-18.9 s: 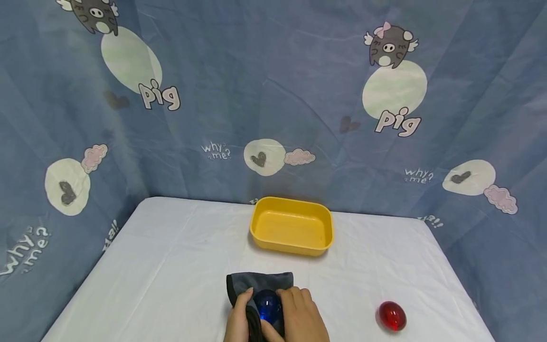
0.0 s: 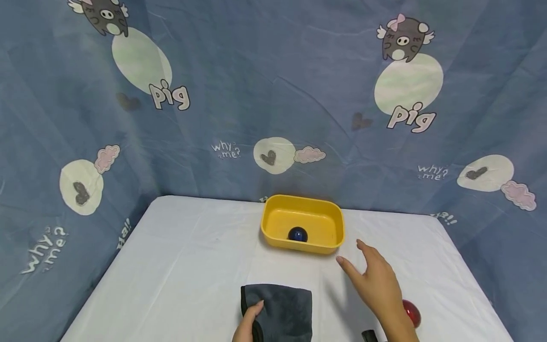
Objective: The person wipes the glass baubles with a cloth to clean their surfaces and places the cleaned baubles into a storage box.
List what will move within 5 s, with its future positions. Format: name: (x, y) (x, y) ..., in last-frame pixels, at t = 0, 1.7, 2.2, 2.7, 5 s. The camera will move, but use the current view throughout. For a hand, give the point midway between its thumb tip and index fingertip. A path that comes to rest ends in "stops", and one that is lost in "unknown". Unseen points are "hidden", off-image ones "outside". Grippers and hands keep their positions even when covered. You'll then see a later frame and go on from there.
red glass bauble: (410, 314) (392, 310) (327, 306) (290, 320) (280, 328)
right hand: (340, 247) (378, 306) (314, 299) (274, 316) (268, 324)

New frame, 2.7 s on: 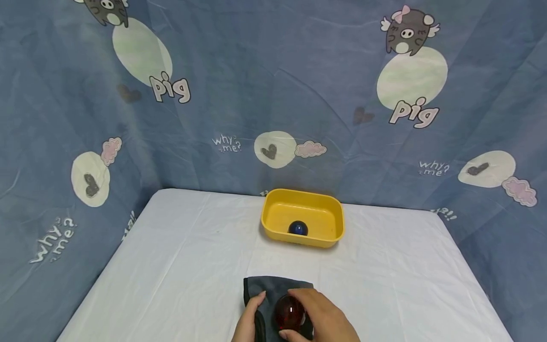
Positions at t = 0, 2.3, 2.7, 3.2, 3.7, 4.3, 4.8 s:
red glass bauble: (289, 313) (279, 320) (278, 319) (279, 321) (279, 320) (283, 322) (278, 318)
right hand: (274, 308) (267, 315) (265, 318) (268, 320) (265, 315) (269, 319) (265, 317)

